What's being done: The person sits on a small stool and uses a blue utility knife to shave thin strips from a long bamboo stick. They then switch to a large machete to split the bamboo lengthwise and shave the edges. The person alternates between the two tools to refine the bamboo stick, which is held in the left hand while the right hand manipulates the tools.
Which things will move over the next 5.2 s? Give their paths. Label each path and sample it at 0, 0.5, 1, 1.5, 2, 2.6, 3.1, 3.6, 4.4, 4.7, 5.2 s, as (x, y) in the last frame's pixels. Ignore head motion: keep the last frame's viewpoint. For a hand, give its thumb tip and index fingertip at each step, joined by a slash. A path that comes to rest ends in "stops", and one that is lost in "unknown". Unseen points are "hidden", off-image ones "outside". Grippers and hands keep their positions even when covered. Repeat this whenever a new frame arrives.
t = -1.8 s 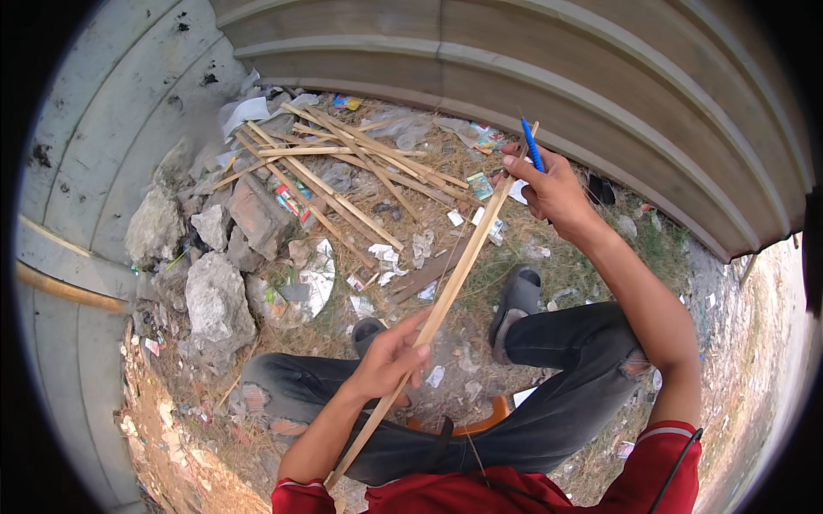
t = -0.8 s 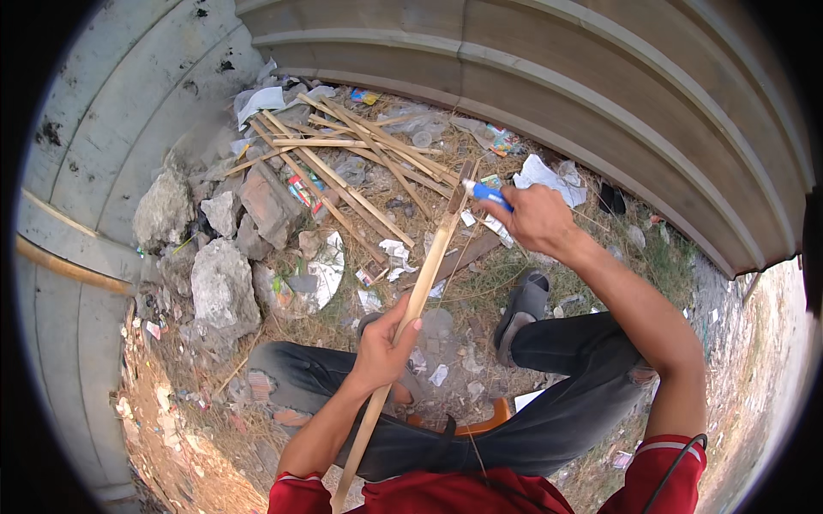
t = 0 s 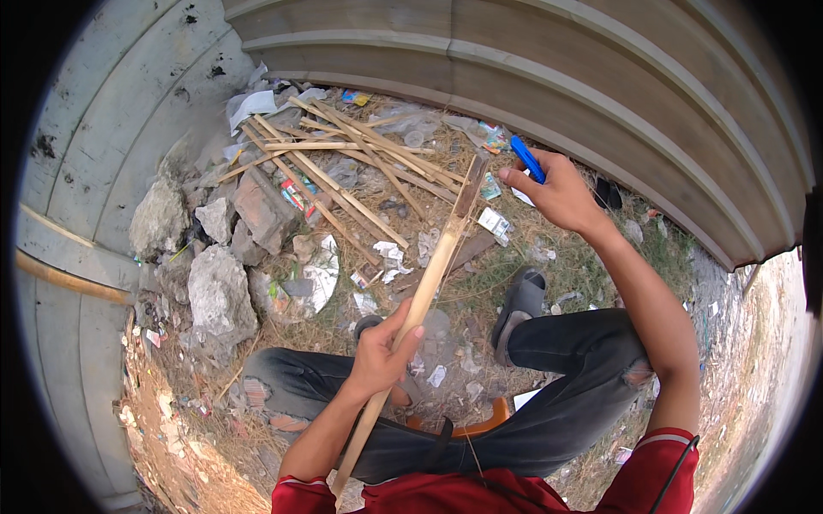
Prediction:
long bamboo stick: (414, 317) (420, 321) (403, 312) (299, 276) (345, 232) (335, 228) (291, 215) (352, 178) (373, 156) (391, 146) (358, 158)
blue utility knife: (529, 159) (509, 173) (559, 187) (609, 265) hidden hidden hidden (559, 385) stops
large machete: hidden hidden hidden hidden (626, 343) (622, 347) (652, 327) (690, 298) (473, 213) (458, 291) (451, 288)
left hand: (420, 333)/(414, 299) (423, 339)/(411, 301) (325, 414)/(338, 363) (234, 271)/(282, 264) (334, 219)/(358, 217) (358, 218)/(368, 213) (355, 225)/(359, 207) (368, 191)/(391, 203) (395, 161)/(401, 191) (408, 153)/(418, 172) (372, 169)/(387, 191)
right hand: (505, 171)/(520, 184) (481, 183)/(495, 203) (512, 161)/(512, 179) (590, 274)/(592, 275) (614, 354)/(624, 348) (608, 310)/(611, 301) (622, 333)/(624, 328) (736, 297)/(738, 303) (463, 292)/(464, 300) (461, 329)/(469, 332) (454, 331)/(457, 343)

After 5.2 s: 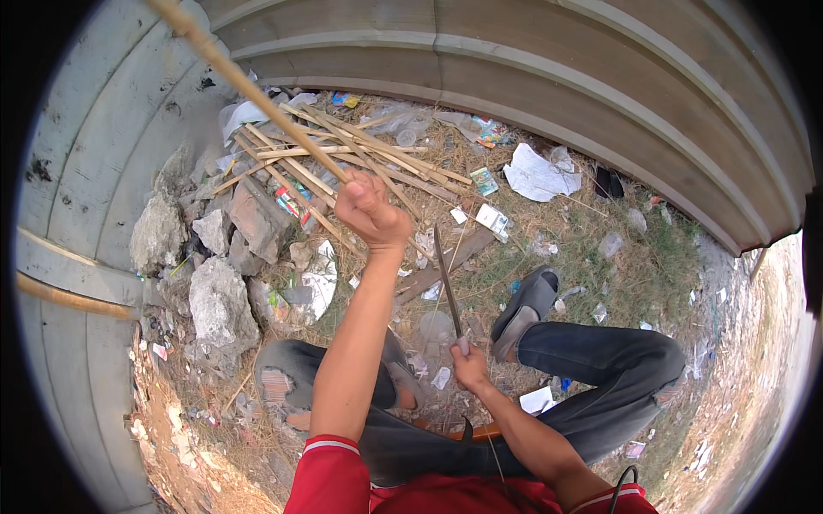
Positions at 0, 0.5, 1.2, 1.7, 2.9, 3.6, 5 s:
long bamboo stick: (334, 167) (332, 169) (355, 160) (344, 165) (335, 151) (343, 163) (298, 195)
large machete: (449, 289) (467, 285) (521, 207) (509, 229) (452, 310) (472, 257) (445, 304)
left hand: (348, 178)/(369, 198) (345, 179)/(365, 198) (358, 170)/(382, 188) (349, 176)/(374, 194) (348, 155)/(368, 170) (340, 187)/(377, 200) (321, 231)/(359, 231)
right hand: (454, 333)/(457, 345) (460, 329)/(462, 347) (480, 304)/(478, 311) (460, 318)/(459, 328) (445, 348)/(446, 364) (455, 323)/(456, 333) (442, 353)/(446, 359)

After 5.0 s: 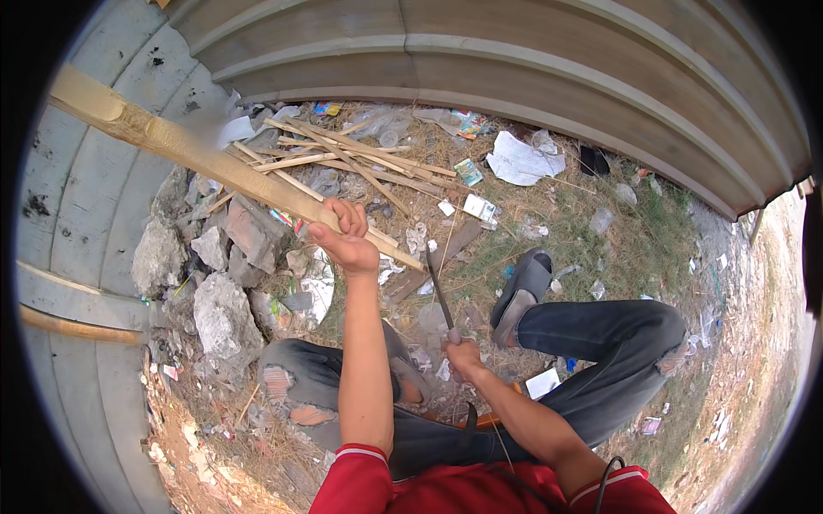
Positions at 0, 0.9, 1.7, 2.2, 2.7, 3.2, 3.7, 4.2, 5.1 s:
long bamboo stick: (283, 197) (278, 193) (275, 179) (259, 121) (221, 216) (206, 206) (276, 155) (279, 141) (360, 130)
large machete: (441, 296) (458, 244) (468, 244) (485, 234) (498, 228) (475, 244) (445, 249) (439, 269) (443, 283)
left hand: (305, 226)/(343, 226) (307, 227)/(345, 227) (378, 236)/(372, 233) (299, 173)/(294, 166) (200, 236)/(187, 230) (304, 228)/(300, 229) (353, 195)/(348, 195) (408, 153)/(408, 138) (325, 106)/(369, 142)
right hand: (443, 344)/(447, 350) (453, 317)/(456, 323) (451, 313)/(452, 320) (457, 307)/(459, 314) (463, 302)/(465, 308) (458, 306)/(463, 315) (449, 310)/(454, 326) (456, 314)/(467, 332) (458, 323)/(463, 344)

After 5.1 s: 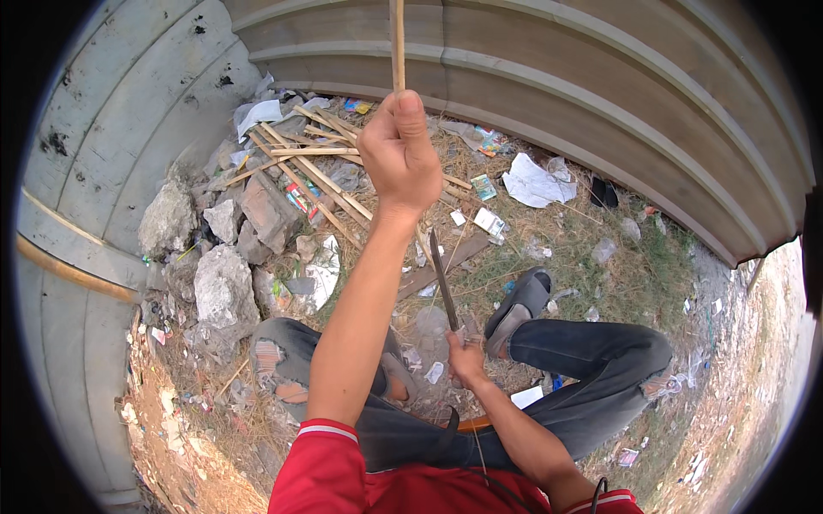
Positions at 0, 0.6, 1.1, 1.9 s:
long bamboo stick: (403, 122) (394, 120) (393, 124) (355, 114)
large machete: (444, 285) (457, 257) (451, 271) (451, 264)
left hand: (380, 96)/(407, 135) (360, 90)/(398, 136) (350, 84)/(390, 141) (328, 94)/(369, 136)

